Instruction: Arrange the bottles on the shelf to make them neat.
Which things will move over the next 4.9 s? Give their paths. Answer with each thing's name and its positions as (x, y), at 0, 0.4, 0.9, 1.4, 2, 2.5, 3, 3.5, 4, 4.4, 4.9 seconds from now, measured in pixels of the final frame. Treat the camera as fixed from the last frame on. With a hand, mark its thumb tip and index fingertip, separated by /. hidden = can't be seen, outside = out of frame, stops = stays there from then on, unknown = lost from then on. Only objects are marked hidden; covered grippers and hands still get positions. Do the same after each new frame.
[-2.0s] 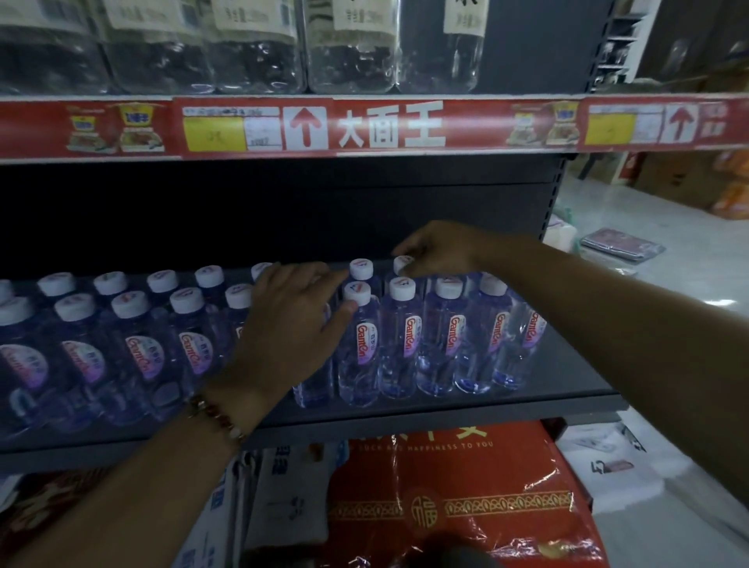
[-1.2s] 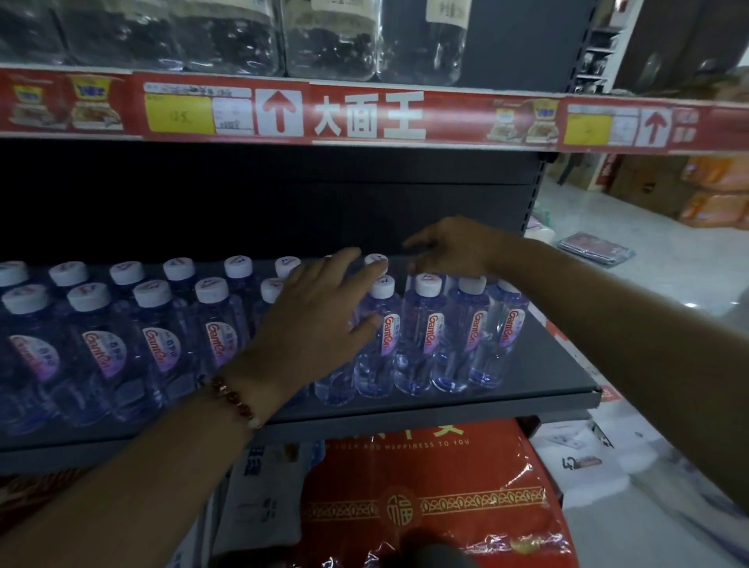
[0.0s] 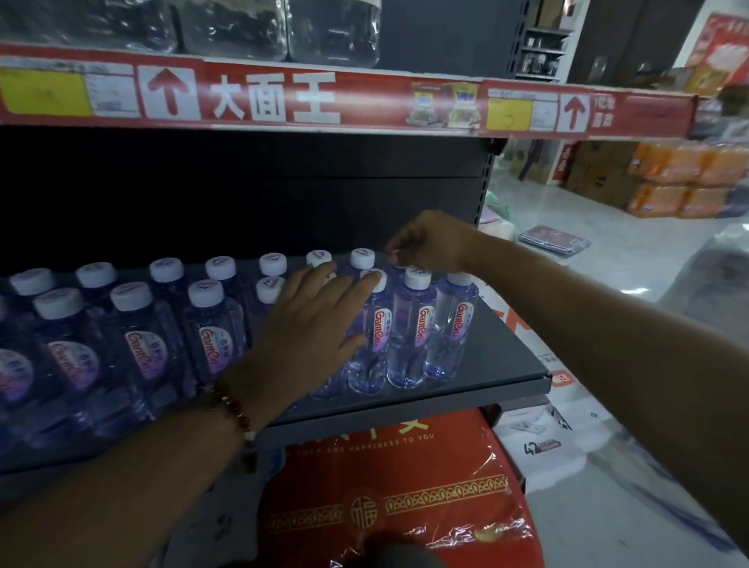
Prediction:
Ganten water bottle with white cap: (82, 365) (82, 365) (82, 365) (82, 365) (82, 365) (82, 365) (82, 365) (75, 374) (59, 375) (57, 385) (57, 385)
Ganten water bottle with white cap: (150, 354) (150, 354) (150, 354) (150, 354) (160, 362) (164, 367) stops
Ganten water bottle with white cap: (217, 342) (217, 342) (217, 342) (206, 353) (222, 352) (228, 351) (237, 354) stops
left hand: (357, 343)/(362, 273) (328, 340)/(316, 271) (190, 350)/(174, 285) (157, 321)/(147, 274) (187, 330)/(186, 283) (172, 339)/(161, 272) outside (22, 355)/(1, 291) outside outside outside
right hand: (396, 256)/(387, 253) (357, 301)/(348, 261) (249, 335)/(248, 281) (193, 307)/(208, 296) (203, 305)/(218, 299) (202, 309)/(217, 292) (27, 333)/(33, 268) (50, 322)/(72, 310) (10, 324)/(26, 284) outside outside

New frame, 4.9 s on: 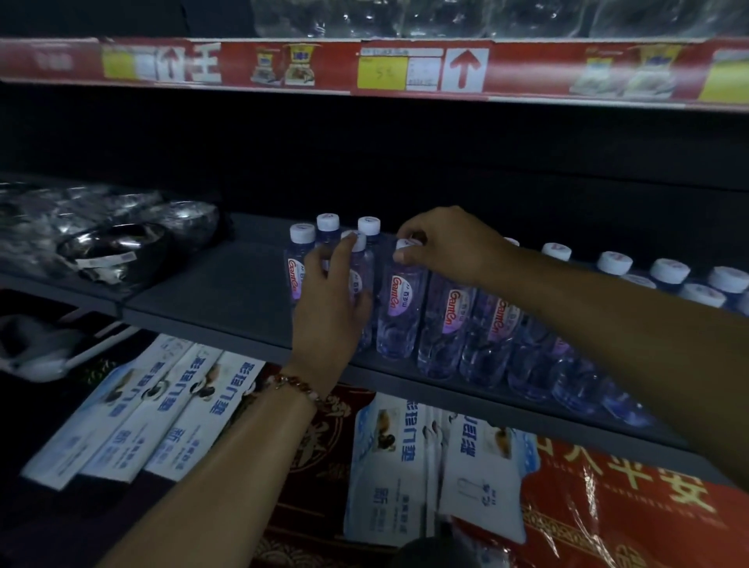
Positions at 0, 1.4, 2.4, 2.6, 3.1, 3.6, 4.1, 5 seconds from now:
Ganten water bottle with white cap: (301, 275) (309, 286) (319, 285) (319, 285) (319, 285) (319, 285) (319, 285) hidden
Ganten water bottle with white cap: (401, 300) (398, 302) (436, 280) stops
left hand: (365, 290)/(351, 236) (321, 311)/(307, 289) (490, 287)/(483, 234) (503, 308)/(485, 256) (544, 302)/(530, 243) (580, 315)/(563, 262) (619, 338)/(622, 270) (620, 344)/(637, 277)
right hand: (394, 253)/(395, 245) (397, 260)/(396, 248) (506, 256)/(489, 246) (509, 253)/(496, 247) (555, 261)/(540, 241) (569, 266)/(545, 253) (617, 274)/(600, 268) (675, 274)/(651, 258)

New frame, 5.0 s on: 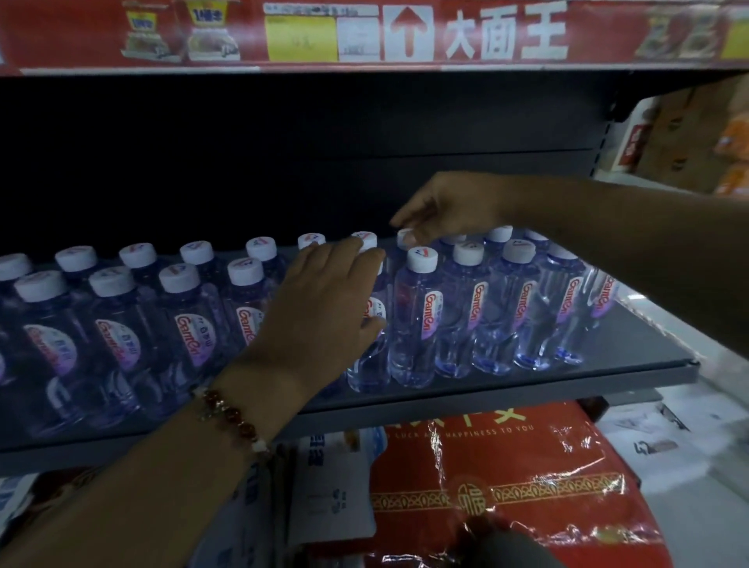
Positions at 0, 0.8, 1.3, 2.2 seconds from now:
left hand: (375, 319)/(369, 251) (424, 315)/(421, 245) (425, 314)/(419, 243) (477, 302)/(468, 247)
right hand: (406, 239)/(393, 228) (451, 227)/(439, 214) (469, 278)/(456, 252) (514, 275)/(505, 248)

